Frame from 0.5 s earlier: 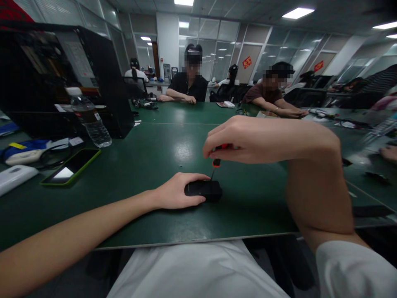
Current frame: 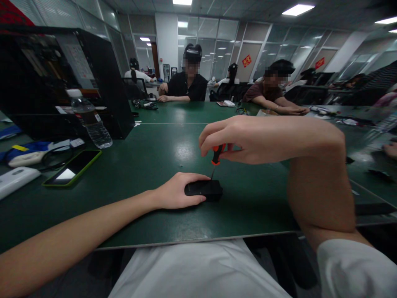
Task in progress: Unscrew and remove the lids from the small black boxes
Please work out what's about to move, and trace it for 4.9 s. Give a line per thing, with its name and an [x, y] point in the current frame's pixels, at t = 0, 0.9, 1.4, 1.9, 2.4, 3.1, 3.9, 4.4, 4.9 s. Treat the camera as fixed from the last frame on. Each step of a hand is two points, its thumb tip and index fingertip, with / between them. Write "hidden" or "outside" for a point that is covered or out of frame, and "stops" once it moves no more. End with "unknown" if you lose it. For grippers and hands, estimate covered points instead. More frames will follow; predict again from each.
orange and black screwdriver: [216, 158] [210, 165] [207, 166] [204, 169] [207, 166] [209, 164] [207, 167] [206, 165] [197, 161]
left hand: [205, 199]/[211, 181] [204, 198]/[204, 183] [204, 198]/[206, 183] [204, 190]/[209, 186] [205, 187]/[208, 192] [205, 183]/[209, 186] [204, 183]/[206, 183] stops
right hand: [220, 158]/[206, 164] [212, 163]/[207, 170] [207, 164]/[202, 172] [203, 166]/[196, 174] [203, 159]/[202, 159] [214, 159]/[205, 156] [217, 167]/[210, 173] [211, 171]/[202, 168] [208, 164]/[195, 152]

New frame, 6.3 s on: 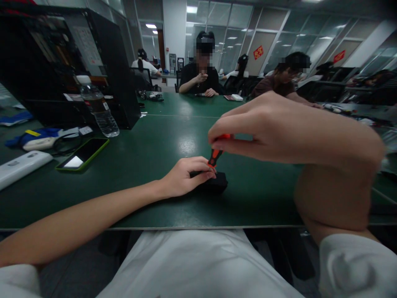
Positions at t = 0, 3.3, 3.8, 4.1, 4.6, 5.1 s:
orange and black screwdriver: [215, 156] hidden hidden [239, 149] [228, 148] [215, 152]
small black box with green circuit board: [210, 184] [199, 172] [199, 169] [200, 170] [197, 167] [194, 162]
flat black box lid: [212, 178] [198, 164] [198, 161] [198, 162] [196, 159] [193, 154]
left hand: [213, 174]/[215, 181] [206, 169]/[203, 165] [204, 163]/[202, 162] [204, 165]/[203, 164] [202, 159]/[200, 158] [198, 154]/[197, 153]

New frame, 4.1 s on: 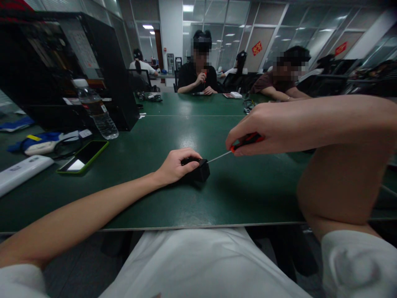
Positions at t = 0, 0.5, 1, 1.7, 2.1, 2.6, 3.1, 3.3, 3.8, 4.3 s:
orange and black screwdriver: [236, 147] [226, 147] [213, 151] [211, 161] stops
small black box with green circuit board: [198, 170] [196, 166] [193, 162] [195, 172] stops
flat black box lid: [196, 161] [194, 158] [192, 153] [197, 167] [199, 167] stops
left hand: [202, 164]/[201, 163] [200, 158]/[199, 157] [196, 153]/[195, 153] [193, 177]/[195, 160] [190, 174]/[191, 163] stops
right hand: [235, 151]/[239, 149] [223, 155]/[223, 155] [216, 156]/[216, 159] [212, 165]/[207, 165] [215, 162]/[208, 160] [214, 163]/[203, 162] [213, 167]/[202, 164] [214, 165]/[203, 160] [211, 161]/[206, 160] [208, 162]/[205, 161]

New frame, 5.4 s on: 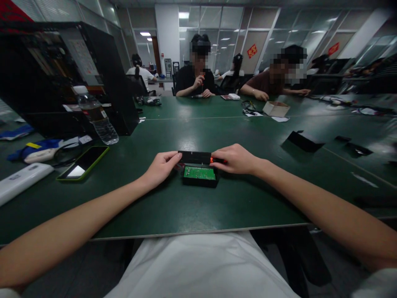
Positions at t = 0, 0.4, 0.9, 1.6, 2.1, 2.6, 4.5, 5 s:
orange and black screwdriver: [213, 160] [211, 153] [211, 155] [208, 161] [201, 166] [209, 154] [210, 159] [210, 159]
small black box with green circuit board: [200, 175] [200, 175] [200, 175] [200, 175] [200, 175] [200, 175] [307, 144] [344, 150]
flat black box lid: [195, 157] [189, 152] [189, 154] [188, 154] [188, 152] [189, 152] [196, 164] [203, 170]
left hand: [185, 154]/[186, 162] [181, 153]/[185, 150] [182, 155]/[187, 148] [186, 155]/[189, 148] [186, 156]/[190, 150] [187, 155]/[192, 148] [190, 161]/[189, 162] [192, 168]/[194, 169]
right hand: [212, 165]/[212, 162] [212, 157]/[206, 151] [211, 158]/[206, 154] [208, 164]/[203, 159] [205, 172]/[200, 165] [212, 158]/[208, 154] [304, 150]/[307, 137] [304, 150]/[302, 143]

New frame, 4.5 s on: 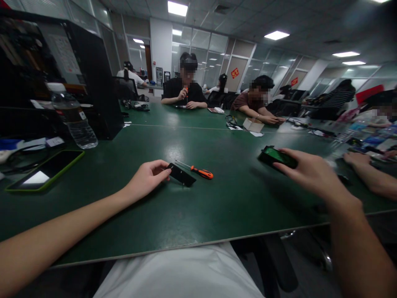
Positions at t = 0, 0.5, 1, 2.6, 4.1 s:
small black box with green circuit board: [277, 158] [303, 165] [301, 177] stops
flat black box lid: [181, 175] [187, 181] [195, 181] [302, 169] [305, 170]
left hand: [175, 171]/[174, 172] [176, 179]/[178, 179] [178, 186]/[186, 179] [180, 193]/[188, 194] [179, 191]/[155, 197]
right hand: [275, 164]/[277, 152] [275, 163]/[273, 157] [192, 190]/[189, 185] [300, 167]/[296, 167] [273, 151]/[285, 152]

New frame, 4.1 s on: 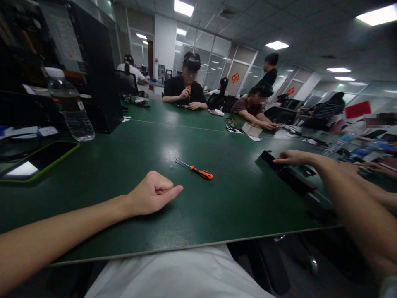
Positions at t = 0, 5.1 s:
small black box: [271, 161] [183, 187]
right hand: [271, 156]/[283, 158] [164, 212]/[154, 258]

